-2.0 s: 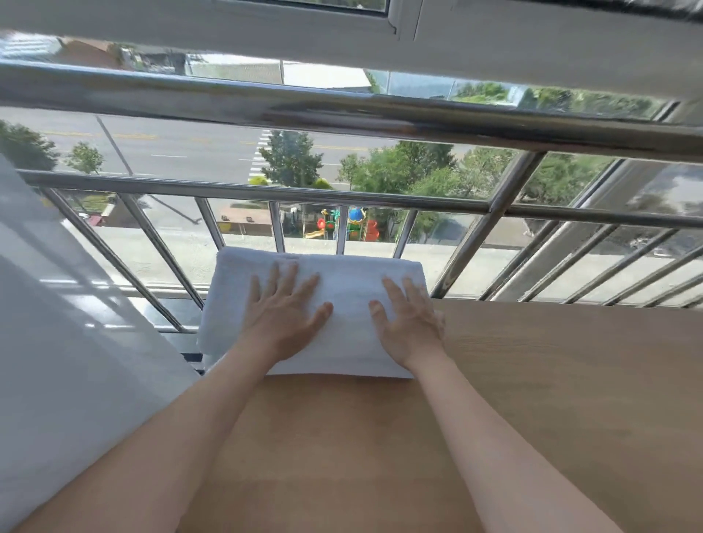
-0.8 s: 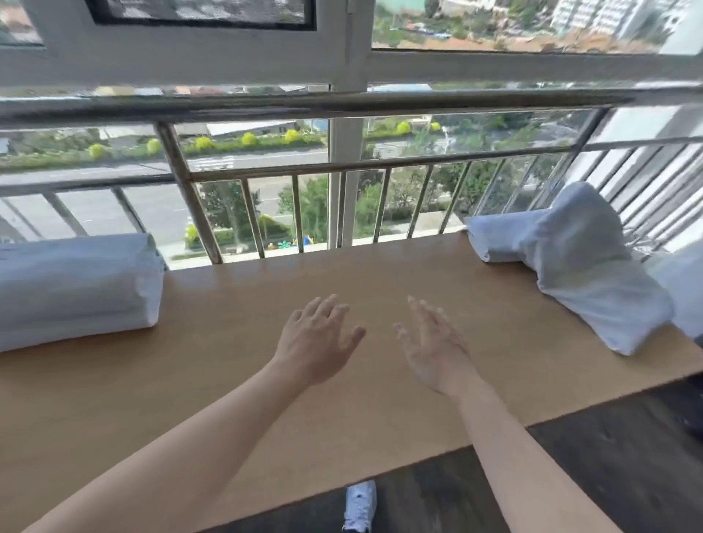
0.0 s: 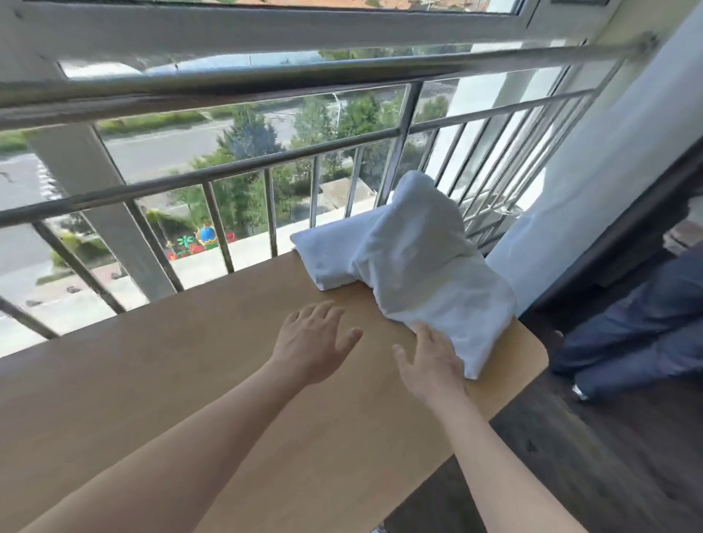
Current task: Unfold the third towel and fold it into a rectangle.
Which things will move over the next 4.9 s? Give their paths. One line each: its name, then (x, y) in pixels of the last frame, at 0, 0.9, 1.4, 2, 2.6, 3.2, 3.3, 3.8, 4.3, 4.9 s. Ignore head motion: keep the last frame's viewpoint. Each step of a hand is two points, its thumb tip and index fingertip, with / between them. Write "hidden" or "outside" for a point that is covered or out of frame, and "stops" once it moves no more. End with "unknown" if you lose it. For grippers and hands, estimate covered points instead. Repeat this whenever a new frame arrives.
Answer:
white towel with embossed hotel logo: (434, 269) (445, 269) (468, 261) (315, 346) outside outside outside outside (80, 479) (7, 525)
left hand: (357, 327)/(341, 305) (429, 252)/(394, 249) (466, 254)/(448, 262) (304, 353)/(282, 353) outside outside outside outside (7, 489)/outside outside
right hand: (399, 341)/(419, 316) (464, 289)/(484, 286) (499, 267)/(500, 252) (346, 327)/(339, 301) outside outside outside outside (67, 528)/(90, 451) outside

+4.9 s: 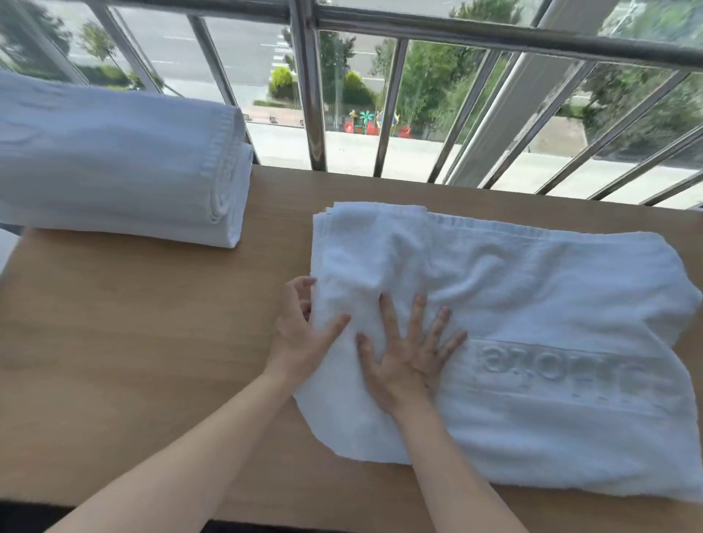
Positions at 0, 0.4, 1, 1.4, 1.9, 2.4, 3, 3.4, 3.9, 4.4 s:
white towel with embossed hotel logo: (494, 346) (471, 340) (474, 329) (470, 333) (448, 344) (433, 356) (472, 362) (472, 362) (489, 338) (540, 341)
left hand: (348, 313)/(311, 284) (365, 255)/(359, 253) (346, 237)/(320, 230) (335, 316)/(329, 310) (319, 377)/(324, 341) (298, 380)/(291, 363) (415, 407)/(407, 360) (554, 378)/(553, 332) (646, 328)/(624, 274) (657, 309)/(630, 265)
right hand: (362, 332)/(390, 293) (357, 326)/(381, 286) (363, 333)/(383, 298) (344, 330)/(368, 291) (337, 337)/(365, 302) (329, 363)/(351, 323) (456, 411)/(475, 369) (571, 382)/(588, 349) (675, 314)/(650, 313) (672, 272)/(603, 290)

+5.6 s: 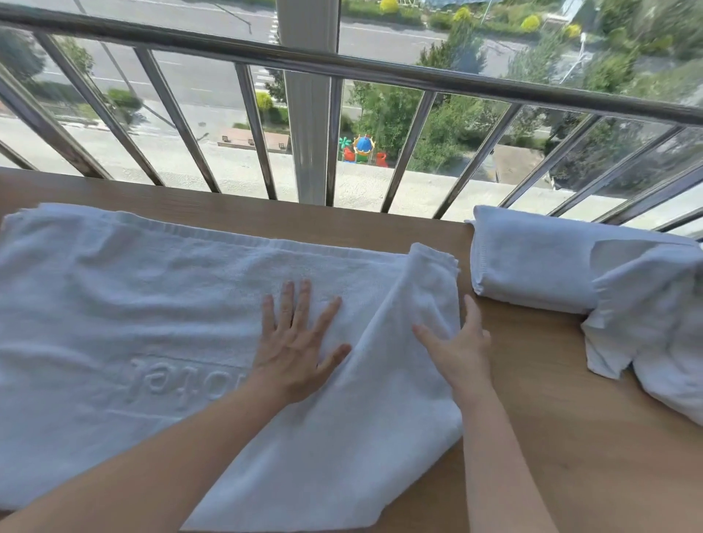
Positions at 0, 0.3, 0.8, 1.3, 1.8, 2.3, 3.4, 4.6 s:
white towel with embossed hotel logo: (214, 357) (220, 365) (224, 374) (223, 383) (234, 374) (256, 347) (237, 345) (238, 351)
left hand: (344, 340)/(332, 296) (354, 343)/(341, 297) (373, 385)/(368, 336) (384, 439)/(386, 384) (385, 400)/(386, 352) (405, 330)/(401, 291) (394, 311)/(382, 272) (363, 366)/(360, 321)
right hand: (412, 323)/(465, 299) (415, 343)/(406, 348) (443, 404)/(428, 398) (436, 479)/(432, 458) (453, 375)/(464, 402) (462, 296)/(461, 307) (431, 271)/(446, 276) (441, 338)/(461, 316)

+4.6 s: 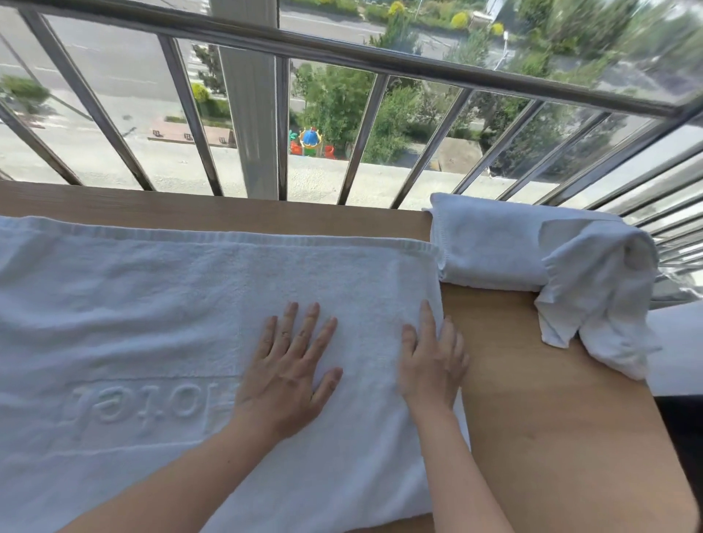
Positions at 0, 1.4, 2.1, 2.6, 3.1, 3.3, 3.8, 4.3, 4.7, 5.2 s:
left hand: (334, 367)/(328, 320) (297, 329)/(296, 287) (299, 329)/(295, 284) (296, 381)/(300, 333) (297, 393)/(300, 341) (291, 405)/(296, 351) (231, 454)/(235, 393) (106, 364)/(124, 316) (52, 272)/(57, 228) (71, 358)/(61, 301)
right hand: (410, 328)/(427, 304) (372, 262)/(379, 230) (381, 284)/(397, 256) (345, 385)/(368, 346) (327, 418)/(346, 373) (341, 427)/(367, 385) (312, 429)/(342, 388) (133, 357)/(176, 311) (104, 380)/(147, 319) (113, 374)/(153, 319)

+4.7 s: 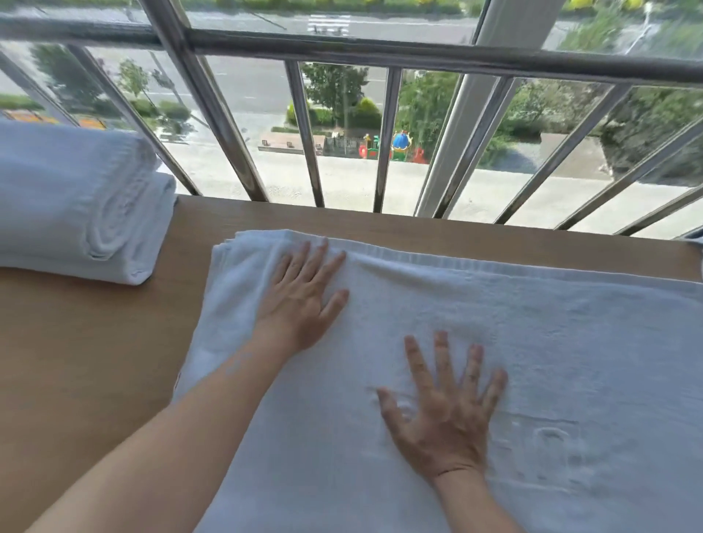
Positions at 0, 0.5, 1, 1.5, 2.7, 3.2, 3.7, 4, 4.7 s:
left hand: (340, 288)/(337, 249) (359, 368)/(347, 316) (292, 295)/(271, 254) (346, 452)/(337, 395) (374, 440)/(351, 375) (496, 335)/(485, 286) (660, 352)/(640, 299) outside outside
right hand: (384, 392)/(413, 339) (393, 388)/(417, 340) (390, 385)/(415, 337) (394, 384)/(417, 337) (417, 388)/(426, 344) (540, 386)/(550, 342) outside outside outside

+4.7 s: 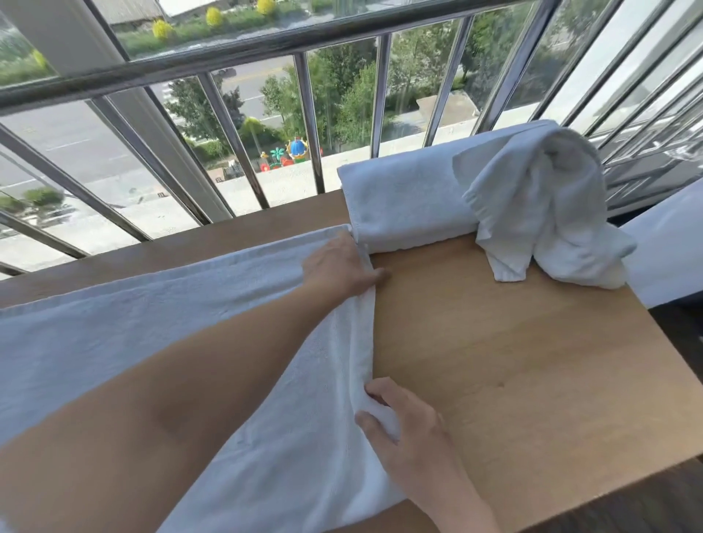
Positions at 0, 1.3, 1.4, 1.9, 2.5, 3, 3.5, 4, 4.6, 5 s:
white towel with embossed hotel logo: (176, 401) (115, 428) (76, 440) (109, 427) (133, 421) (89, 427) (96, 423) (85, 430) (73, 425) (91, 416)
left hand: (387, 268)/(350, 248) outside outside outside outside outside outside outside outside outside
right hand: (358, 415)/(363, 395) outside outside outside outside outside outside outside outside outside

